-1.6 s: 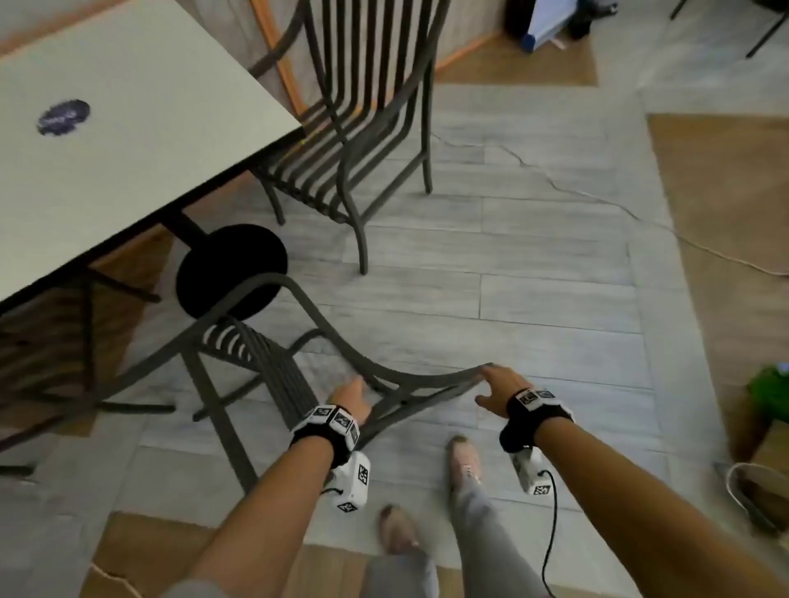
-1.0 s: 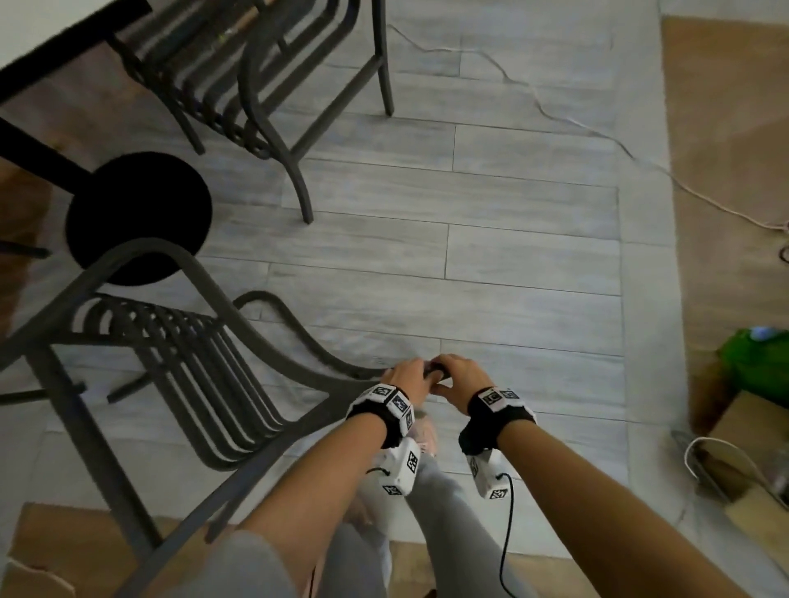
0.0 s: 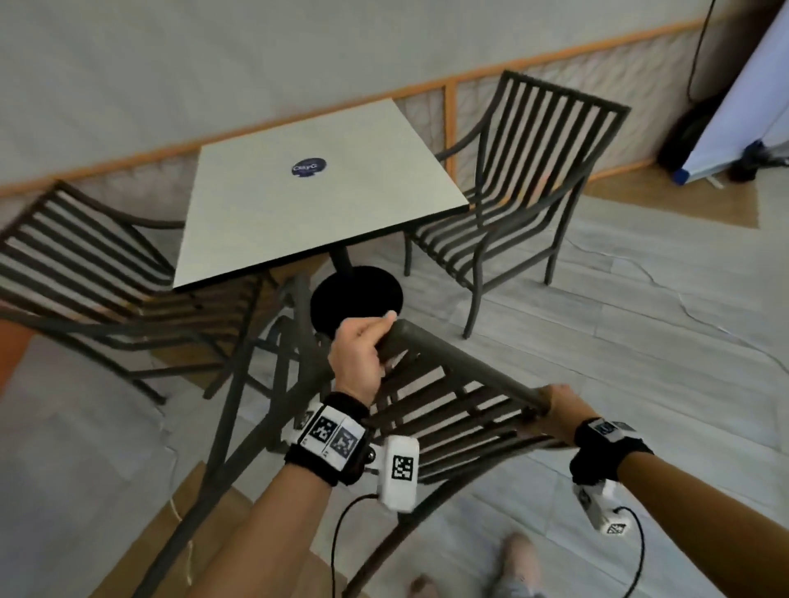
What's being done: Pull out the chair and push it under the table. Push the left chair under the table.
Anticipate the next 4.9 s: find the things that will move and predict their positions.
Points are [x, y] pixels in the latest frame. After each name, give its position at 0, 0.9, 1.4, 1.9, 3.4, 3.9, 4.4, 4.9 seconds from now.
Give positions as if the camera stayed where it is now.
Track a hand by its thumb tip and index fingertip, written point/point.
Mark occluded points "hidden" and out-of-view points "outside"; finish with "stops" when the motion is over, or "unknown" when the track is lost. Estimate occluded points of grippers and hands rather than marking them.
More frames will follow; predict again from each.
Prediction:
dark slatted metal armchair: [376, 413] [357, 398] [359, 422] [362, 422] [350, 333] [354, 347] stops
left hand: [396, 307]/[400, 346] [172, 478]/[169, 488] [184, 531]/[185, 533] [288, 527]/[281, 516] [275, 366]/[269, 368] [151, 347]/[154, 367] [88, 323]/[90, 335] [96, 340]/[111, 324]
right hand: [522, 433]/[530, 418] [398, 433]/[398, 422] [394, 474]/[390, 468] [418, 464]/[423, 464] [361, 338]/[366, 326] [145, 308]/[154, 303] [103, 318]/[103, 313] [162, 333]/[153, 320]

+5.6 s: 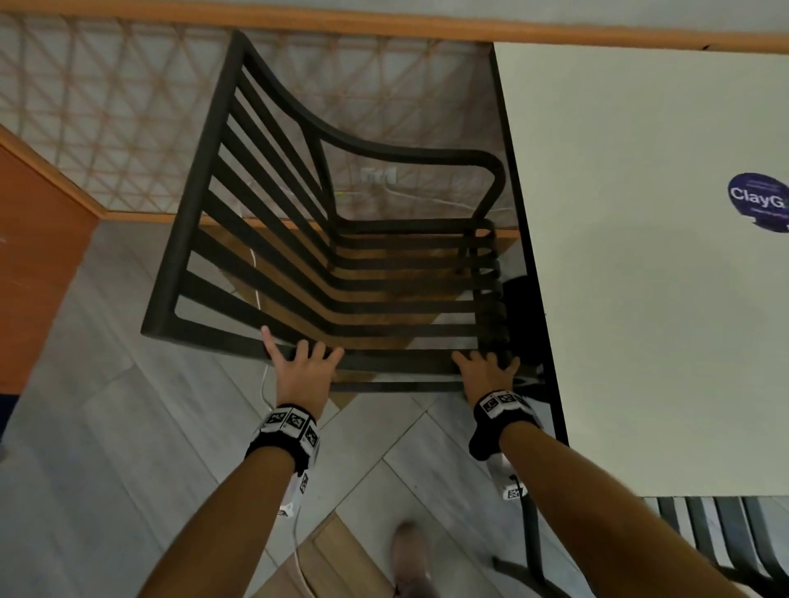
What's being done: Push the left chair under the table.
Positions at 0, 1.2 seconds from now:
dark slatted metal armchair: [339, 259] [353, 282]
left hand: [323, 384]/[334, 362] [451, 480]/[448, 470]
right hand: [467, 384]/[453, 354] [587, 478]/[572, 449]

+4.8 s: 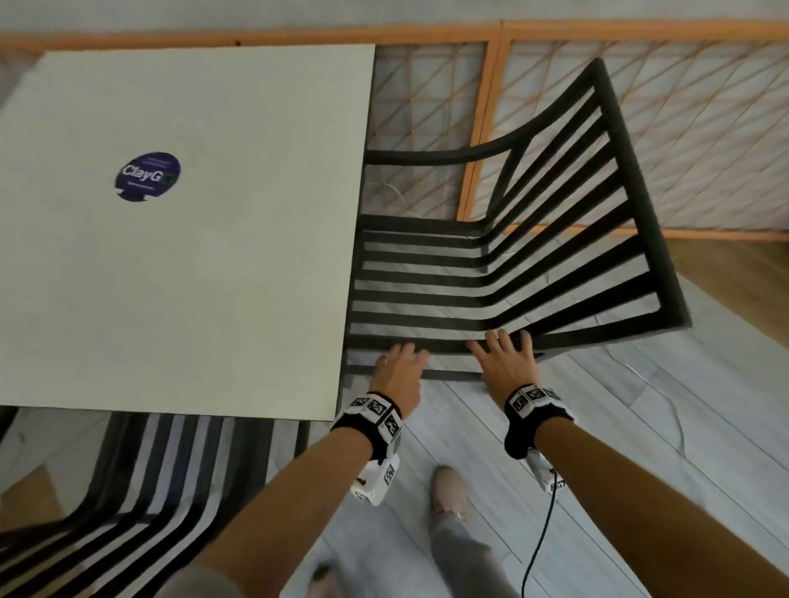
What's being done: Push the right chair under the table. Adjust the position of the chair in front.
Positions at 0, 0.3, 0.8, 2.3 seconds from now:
left hand: [414, 382]/[425, 351] [347, 485]/[363, 458] outside outside
right hand: [486, 377]/[472, 340] [432, 474]/[405, 438] outside/[168, 592] outside

